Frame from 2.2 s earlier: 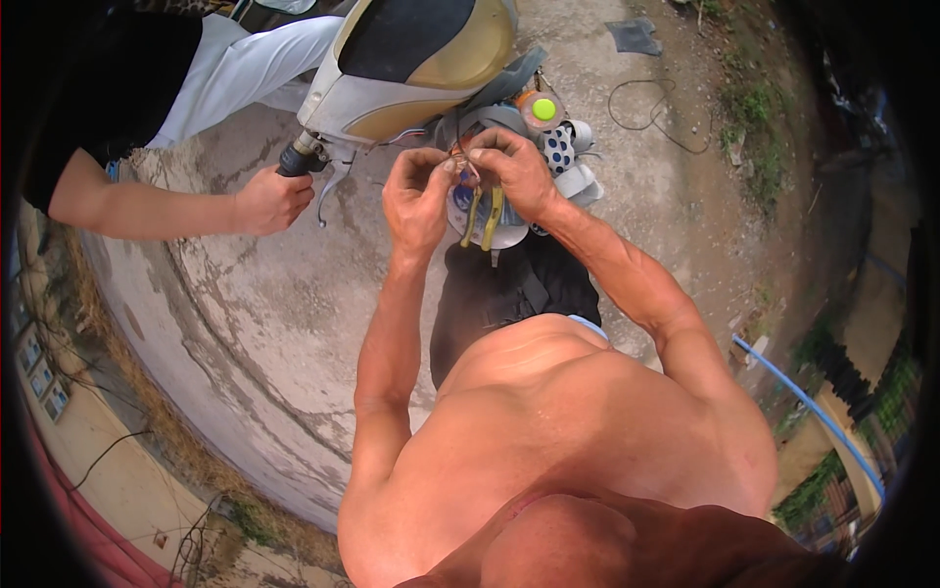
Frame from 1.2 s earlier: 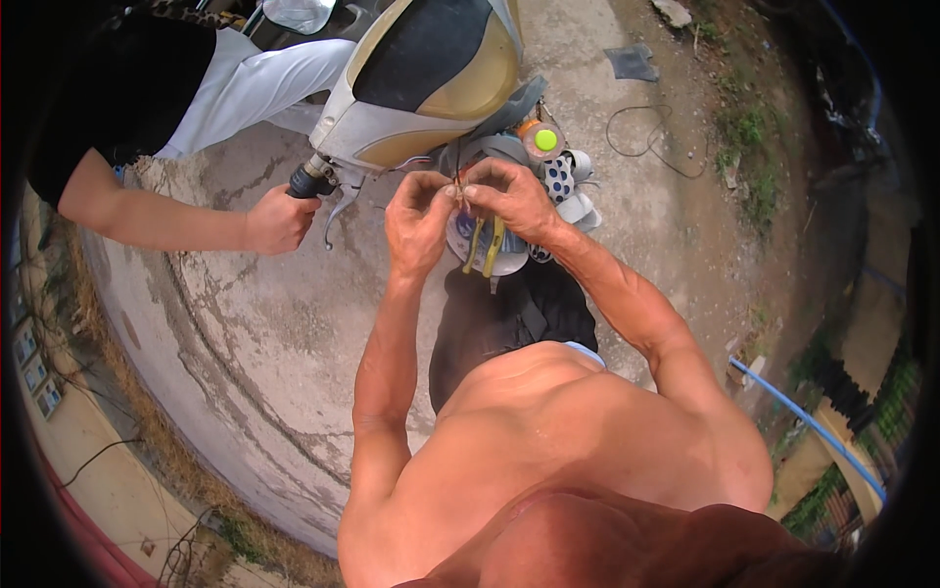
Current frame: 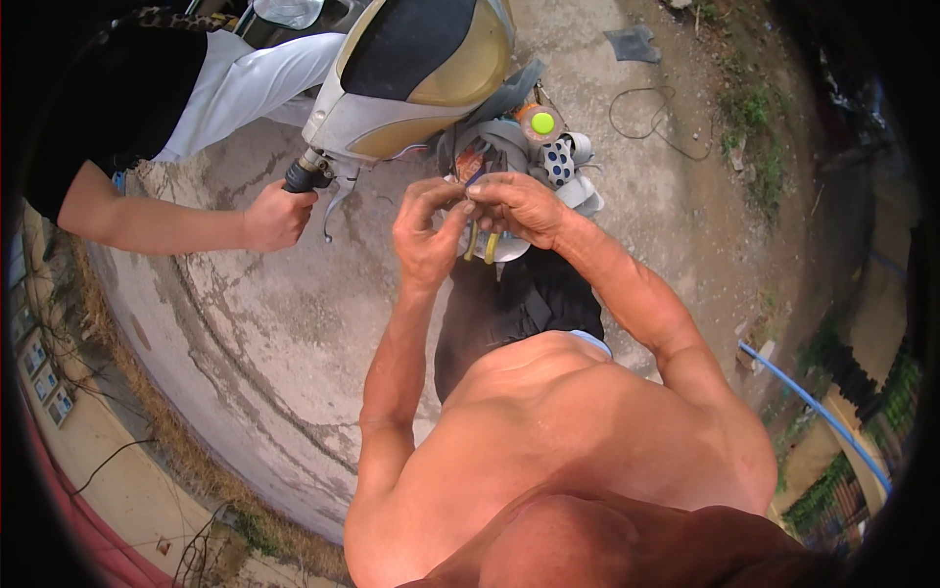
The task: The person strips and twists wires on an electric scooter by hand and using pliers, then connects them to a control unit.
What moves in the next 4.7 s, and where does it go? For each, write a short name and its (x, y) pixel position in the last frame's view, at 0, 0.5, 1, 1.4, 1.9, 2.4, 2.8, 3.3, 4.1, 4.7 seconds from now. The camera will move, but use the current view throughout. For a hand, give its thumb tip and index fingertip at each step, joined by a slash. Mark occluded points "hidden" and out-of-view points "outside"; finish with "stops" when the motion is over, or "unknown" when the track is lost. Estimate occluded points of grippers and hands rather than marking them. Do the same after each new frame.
bundle of thin scooter wires: (466, 187) (459, 184) (452, 188) (450, 187) (456, 186) (452, 194) (484, 202) (470, 193) stops
left hand: (466, 205)/(457, 190) (456, 204)/(455, 191) (430, 192)/(435, 191) (422, 194)/(429, 187) (448, 194)/(449, 194) (419, 175)/(424, 182) (397, 179)/(406, 182) (461, 208)/(458, 198) (376, 171)/(385, 182) (461, 196)/(457, 182)
right hand: (473, 190)/(468, 199) (470, 196)/(467, 194) (468, 208)/(468, 200) (466, 209)/(467, 207) (458, 200)/(460, 209) (464, 206)/(467, 219) (488, 219)/(488, 225) (471, 187)/(469, 194) (479, 202)/(473, 205) (485, 209)/(478, 193)

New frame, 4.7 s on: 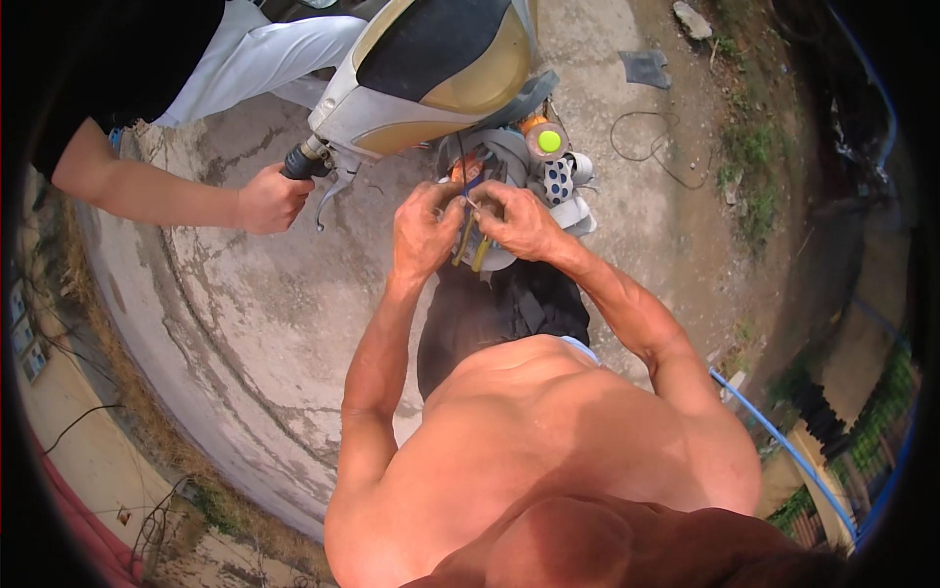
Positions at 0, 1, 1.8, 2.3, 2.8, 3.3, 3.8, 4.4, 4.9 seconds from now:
yellow-handled pliers: (476, 238) (476, 238) (476, 238) (476, 238) (476, 238) (476, 238) (476, 238) (462, 225) (439, 227)
bundle of thin scooter wires: (467, 196) (476, 184) (471, 190) (463, 188) (464, 179) (457, 176) (459, 183) (461, 177) (439, 180)
left hand: (459, 201)/(457, 186) (475, 195)/(474, 182) (457, 183)/(463, 180) (447, 179)/(457, 174) (449, 165)/(455, 169) (439, 162)/(442, 170) (444, 187)/(442, 191) (464, 241)/(452, 223) (459, 259)/(460, 233)
right hand: (481, 217)/(476, 199) (487, 201)/(488, 194) (482, 199)/(476, 199) (478, 200)/(476, 199) (474, 188)/(464, 187) (472, 178)/(465, 180) (468, 179)/(466, 183) (466, 171)/(465, 176) (443, 177)/(444, 173)

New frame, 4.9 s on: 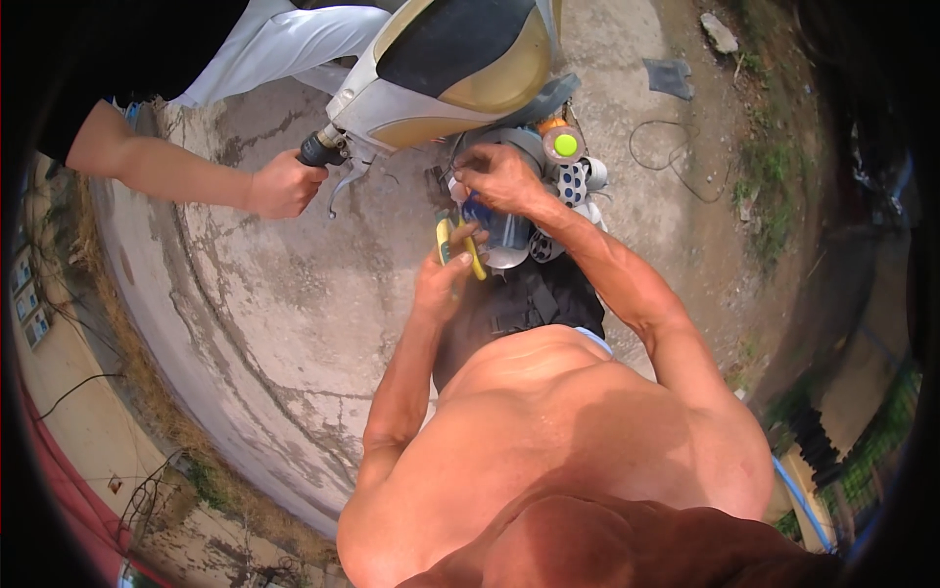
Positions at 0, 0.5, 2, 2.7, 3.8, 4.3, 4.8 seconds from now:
yellow-handled pliers: (449, 223) (448, 210) (458, 206) (464, 196) (454, 187) (439, 163) (396, 177)
bundle of thin scooter wires: (454, 176) (450, 177) (466, 168) (475, 158) (473, 179) (471, 182) (466, 174)
left hand: (468, 257)/(471, 231) (477, 229)/(462, 206) (466, 226)/(467, 236) (471, 211)/(465, 210) (469, 212)/(461, 189) (453, 188)/(445, 179) (424, 202)/(411, 187)
right hand: (458, 174)/(460, 170) (453, 184)/(454, 174) (473, 174)/(471, 158) (473, 163)/(481, 157) (479, 189)/(471, 172) (494, 191)/(483, 178) (481, 182)/(487, 176)

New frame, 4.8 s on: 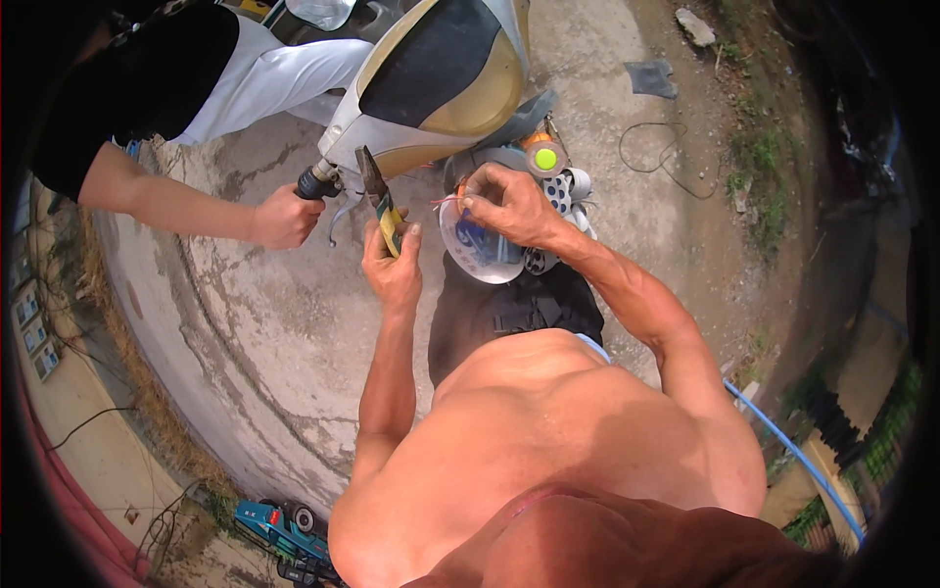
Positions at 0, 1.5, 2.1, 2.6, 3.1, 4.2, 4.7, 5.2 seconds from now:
yellow-handled pliers: (383, 206) (446, 234) (458, 226) (419, 231) (452, 183) (456, 228) (395, 217) (492, 189)
bundle of thin scooter wires: (452, 197) (469, 185) (473, 193) (485, 178) (468, 191) (474, 193) (482, 181) (480, 193)
left hand: (416, 227)/(403, 213) (463, 259)/(460, 233) (470, 252)/(458, 247) (436, 262)/(444, 256) (476, 210)/(474, 200) (470, 251)/(461, 240) (432, 251)/(438, 242) (491, 213)/(490, 195)
right hand: (467, 203)/(473, 196) (479, 189)/(481, 193) (480, 202)/(485, 196) (495, 177)/(487, 187) (473, 207)/(473, 199) (479, 196)/(481, 199) (492, 180)/(486, 190) (484, 208)/(475, 197)

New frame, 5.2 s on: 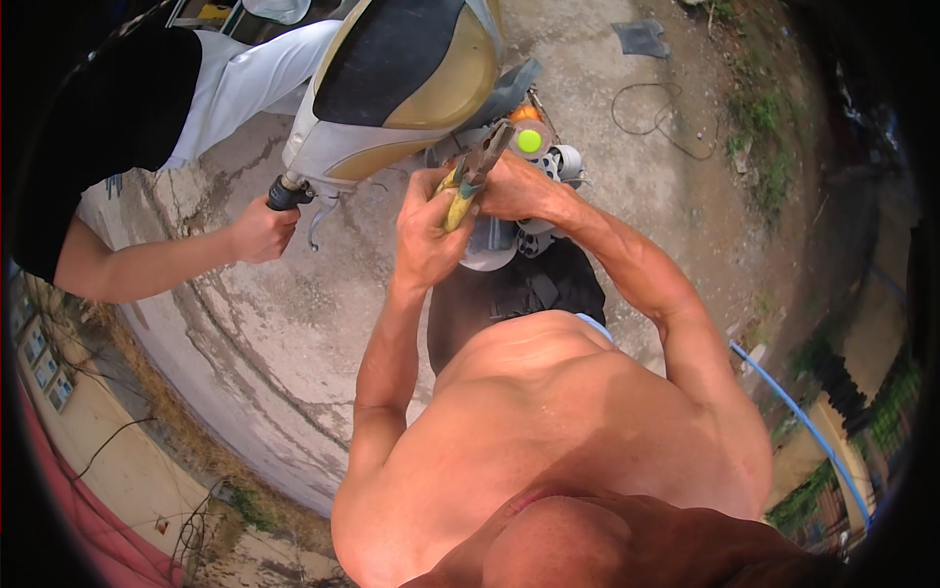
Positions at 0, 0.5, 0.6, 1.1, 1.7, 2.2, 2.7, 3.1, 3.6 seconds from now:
yellow-handled pliers: (470, 179) (409, 174) (399, 178) (428, 220) (435, 215) (442, 217) (444, 215) (446, 216) (450, 223)
left hand: (471, 205)/(468, 187) (449, 204)/(447, 196) (440, 204)/(439, 196) (456, 246)/(447, 221) (458, 241)/(452, 224) (455, 243)/(446, 232) (456, 246)/(446, 226) (457, 246)/(447, 230) (455, 260)/(467, 261)
right hand: (465, 197)/(454, 186) (461, 202)/(460, 200) (458, 195)/(460, 197) (452, 183)/(458, 180) (453, 184)/(458, 180) (461, 190)/(467, 187) stops

